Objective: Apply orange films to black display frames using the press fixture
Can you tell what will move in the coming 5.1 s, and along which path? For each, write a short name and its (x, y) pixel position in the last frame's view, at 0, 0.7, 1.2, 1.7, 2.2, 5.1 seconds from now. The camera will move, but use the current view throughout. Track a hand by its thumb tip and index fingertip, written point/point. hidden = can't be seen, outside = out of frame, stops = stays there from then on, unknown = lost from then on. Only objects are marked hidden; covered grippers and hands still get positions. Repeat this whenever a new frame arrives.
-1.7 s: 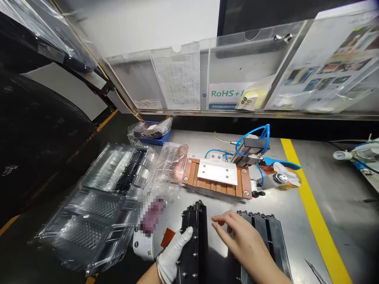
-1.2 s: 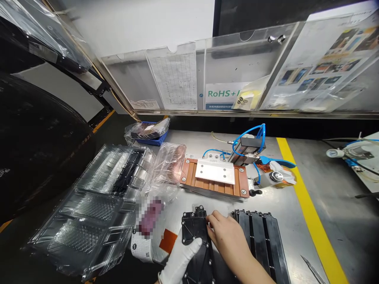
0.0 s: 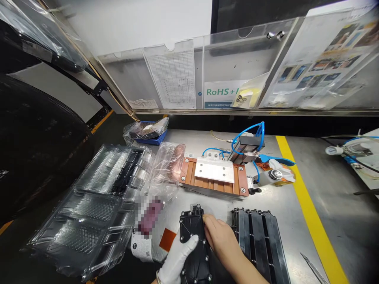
black display frame: (195, 247) (188, 247) (190, 269) (198, 245) (195, 246) (111, 175)
left hand: (196, 235)/(199, 221) (186, 230)/(195, 232) unknown
right hand: (208, 225)/(200, 224) (207, 222)/(207, 217) (223, 246)/(204, 235) (225, 249)/(221, 234) (232, 254)/(222, 236) unknown

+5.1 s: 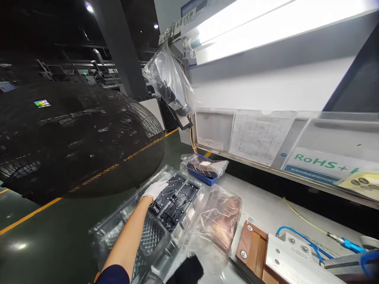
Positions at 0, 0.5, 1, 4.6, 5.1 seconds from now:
left hand: (169, 184)/(167, 183) (172, 214)/(174, 208) unknown

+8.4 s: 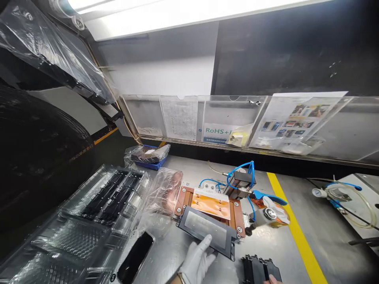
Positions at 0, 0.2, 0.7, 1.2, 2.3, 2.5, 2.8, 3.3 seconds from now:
black display frame: (207, 232) (208, 225) (210, 213) (211, 204) (211, 203) (211, 203) (212, 205) (212, 255)
left hand: (210, 236)/(208, 230) (212, 231)/(208, 228) (204, 219)/(208, 221) (199, 214)/(203, 213) (192, 201)/(186, 187) (186, 203)/(182, 197) (196, 203)/(193, 201) (181, 244)/(177, 230)

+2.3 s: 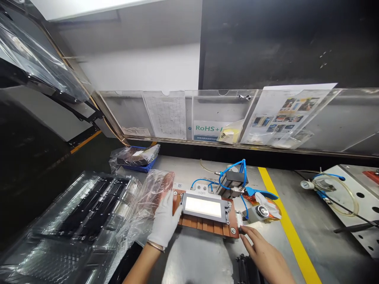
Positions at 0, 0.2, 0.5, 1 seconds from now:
black display frame: (203, 207) (203, 207) (204, 210) (205, 268)
left hand: (183, 208)/(176, 192) (177, 210)/(173, 202) (188, 208)/(185, 206) (173, 257)/(168, 241)
right hand: (241, 238)/(239, 230) (237, 231)/(236, 223) (225, 220)/(225, 218) outside/(232, 265)

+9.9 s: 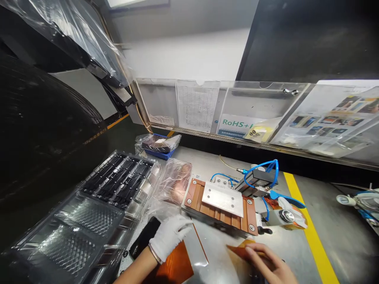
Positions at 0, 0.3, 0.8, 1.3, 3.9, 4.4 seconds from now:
black display frame: hidden (264, 259) (264, 259) hidden (224, 228) (227, 208)
orange film sheet: (244, 252) (222, 267) (227, 238) (229, 210) (226, 202) hidden
stack of orange films: (176, 265) (179, 245) stops
left hand: (189, 231)/(194, 224) (219, 261)/(220, 261) (205, 220)/(205, 224) (207, 196)/(205, 200) (231, 242)/(230, 236) (216, 217)/(219, 214)
right hand: (248, 251)/(246, 251) (220, 252)/(219, 258) (266, 222)/(259, 225) (252, 213)/(251, 225) unknown

